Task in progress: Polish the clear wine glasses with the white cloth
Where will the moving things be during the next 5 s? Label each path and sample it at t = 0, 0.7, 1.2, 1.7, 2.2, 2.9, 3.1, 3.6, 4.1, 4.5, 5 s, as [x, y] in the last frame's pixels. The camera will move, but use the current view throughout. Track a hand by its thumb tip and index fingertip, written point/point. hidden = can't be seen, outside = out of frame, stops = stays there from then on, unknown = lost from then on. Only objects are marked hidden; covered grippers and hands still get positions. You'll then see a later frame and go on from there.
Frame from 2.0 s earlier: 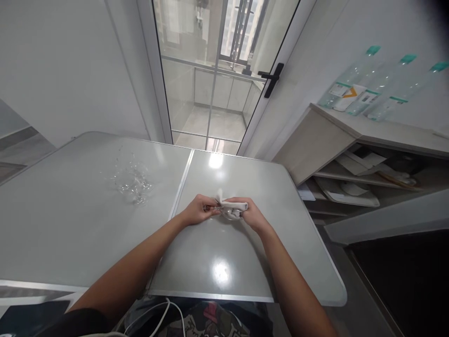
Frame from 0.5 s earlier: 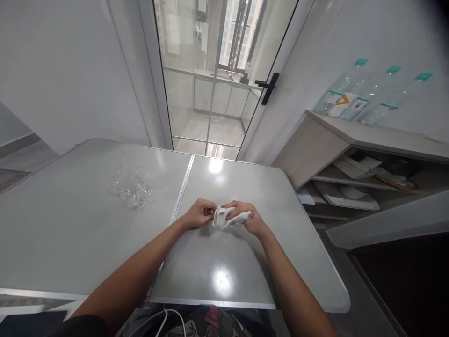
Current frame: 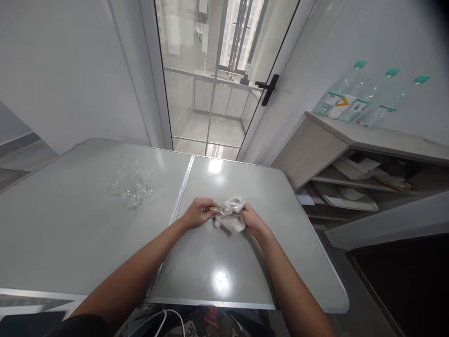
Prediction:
white cloth: [232, 214] [232, 210] [230, 207] [232, 204] [234, 221] [234, 194] [229, 200] [234, 200] [235, 200] [240, 201] [234, 198]
clear wine glass: [227, 210] [227, 215] [228, 214] [228, 213] [228, 213] [225, 199] [222, 204] [224, 203] [226, 203] [228, 205] [220, 201]
left hand: [220, 212]/[219, 211] [221, 216]/[219, 215] [219, 215]/[217, 215] [221, 214]/[218, 214] [221, 213]/[219, 214] [216, 204]/[214, 205] [217, 206]/[214, 208] [218, 205]/[215, 210] [216, 201]/[213, 203] [220, 207]/[217, 205] [215, 199]/[209, 200]
right hand: [229, 213]/[225, 209] [233, 215]/[228, 212] [230, 214]/[224, 210] [234, 212]/[229, 209] [231, 213]/[226, 211] [238, 203]/[229, 194] [228, 211]/[221, 205] [232, 209]/[228, 208] [234, 200]/[230, 197] [236, 198]/[234, 197] [229, 207]/[226, 204]

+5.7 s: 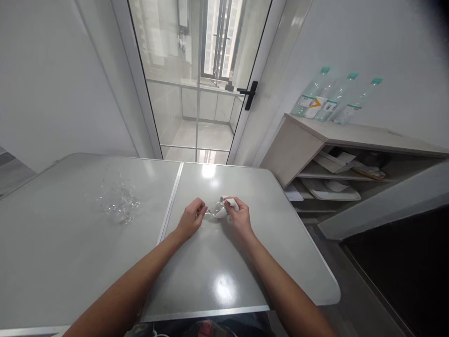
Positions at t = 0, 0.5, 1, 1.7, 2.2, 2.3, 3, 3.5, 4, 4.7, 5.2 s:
white cloth: [227, 206] [230, 202] [228, 206] [224, 212] [227, 215] [226, 215] [226, 213] [221, 206] [227, 205] [212, 219] [204, 227]
clear wine glass: [217, 211] [220, 208] [221, 206] [217, 210] [219, 210] [219, 212] [220, 211] [220, 213] [221, 205] [209, 202] [200, 205]
left hand: [205, 207]/[202, 212] [210, 210]/[207, 211] [210, 212]/[208, 214] [208, 213]/[204, 220] [209, 216]/[202, 221] [209, 217]/[202, 223] [211, 217]/[207, 221] [214, 218]/[208, 226] [214, 214]/[207, 221] [202, 206]/[206, 194] [202, 206]/[202, 197]

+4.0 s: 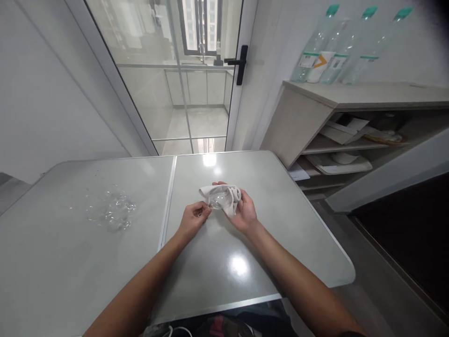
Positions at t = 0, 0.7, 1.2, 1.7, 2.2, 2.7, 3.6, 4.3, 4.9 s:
white cloth: [224, 198] [211, 215] [204, 224] [205, 228] [228, 189] [209, 213] [209, 219] [224, 203] [223, 215]
clear wine glass: [218, 199] [204, 198] [194, 203] [191, 207] [179, 199] [191, 213] [191, 210] [222, 190] [246, 180]
left hand: [212, 209]/[207, 216] [197, 203]/[202, 189] [198, 203]/[197, 192] [194, 204]/[196, 193] [181, 195]/[175, 187] [207, 217]/[191, 199] [202, 207]/[190, 193] [160, 202]/[153, 198] [125, 221]/[103, 220]
right hand: [235, 186]/[220, 186] [210, 204]/[208, 209] [203, 215]/[206, 219] [201, 217]/[202, 225] [232, 187]/[227, 183] [210, 209]/[208, 210] [221, 223]/[205, 213] [232, 215]/[223, 199] [224, 204]/[224, 210]

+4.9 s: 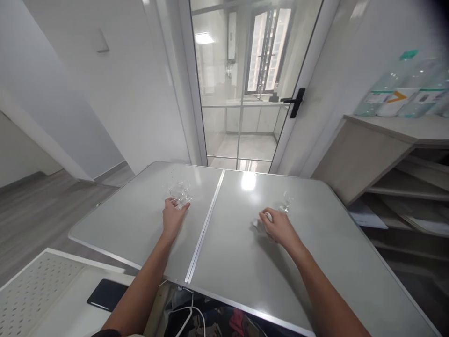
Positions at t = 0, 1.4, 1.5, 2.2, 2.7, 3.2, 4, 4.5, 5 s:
white cloth: [261, 224] [246, 218] [243, 217] [253, 211] [262, 214] [259, 213] [246, 215] [248, 215] [243, 204]
clear wine glass: [177, 198] [225, 197] [224, 196] [223, 195] [236, 208] [224, 194] [213, 189] [212, 189] [207, 187]
left hand: [187, 204]/[175, 199] [240, 200]/[236, 202] [240, 200]/[235, 201] [239, 197]/[235, 199] [255, 216]/[247, 218] [233, 203]/[232, 201] [228, 200]/[226, 193] [229, 199]/[231, 192] [228, 191]/[224, 184]
right hand: [264, 213]/[263, 220] [246, 234]/[246, 203] [249, 221]/[246, 206] [269, 204]/[267, 211] [272, 202]/[268, 206] [281, 197]/[278, 207] [267, 218]/[263, 203] [277, 202]/[272, 195] [266, 211]/[272, 189]

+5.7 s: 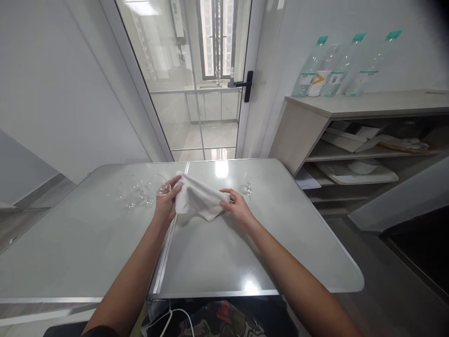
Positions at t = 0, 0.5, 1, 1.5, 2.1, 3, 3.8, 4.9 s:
white cloth: [200, 198] [206, 200] [210, 209] [214, 217] [219, 207] [212, 212] [218, 203] [213, 205]
clear wine glass: [162, 184] [177, 186] [194, 194] [210, 212] [215, 206] [206, 208] [212, 203] [209, 206]
left hand: [182, 186]/[179, 178] [189, 194]/[185, 188] [192, 200]/[191, 196] [197, 215]/[204, 209] [213, 213]/[211, 210] [192, 193]/[192, 204] [199, 197]/[196, 203] [194, 195]/[194, 203]

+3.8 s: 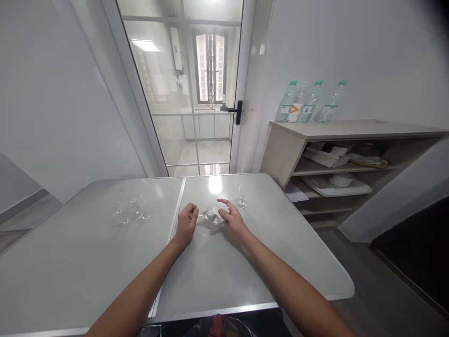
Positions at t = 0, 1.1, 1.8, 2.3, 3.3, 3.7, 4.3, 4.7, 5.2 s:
white cloth: [217, 215] [212, 217] [217, 214] [215, 215] [215, 215] [221, 210] [225, 209] [225, 207] [234, 200]
clear wine glass: [211, 215] [207, 219] [211, 215] [210, 216] [210, 216] [214, 212] [217, 210] [218, 210] [206, 197]
left hand: [198, 209]/[195, 216] [193, 208]/[193, 217] [196, 210]/[195, 216] [197, 209]/[196, 216] [194, 208]/[192, 216] [201, 211]/[199, 218] [204, 212]/[201, 218] [208, 216]/[205, 223] [203, 210]/[201, 220]
right hand: [218, 211]/[216, 202] [211, 229]/[203, 219] [215, 213]/[216, 205] [215, 219]/[212, 210] [212, 221]/[211, 210] [217, 212]/[219, 207] [220, 208]/[227, 211] [222, 209]/[228, 212] [235, 201]/[239, 214]

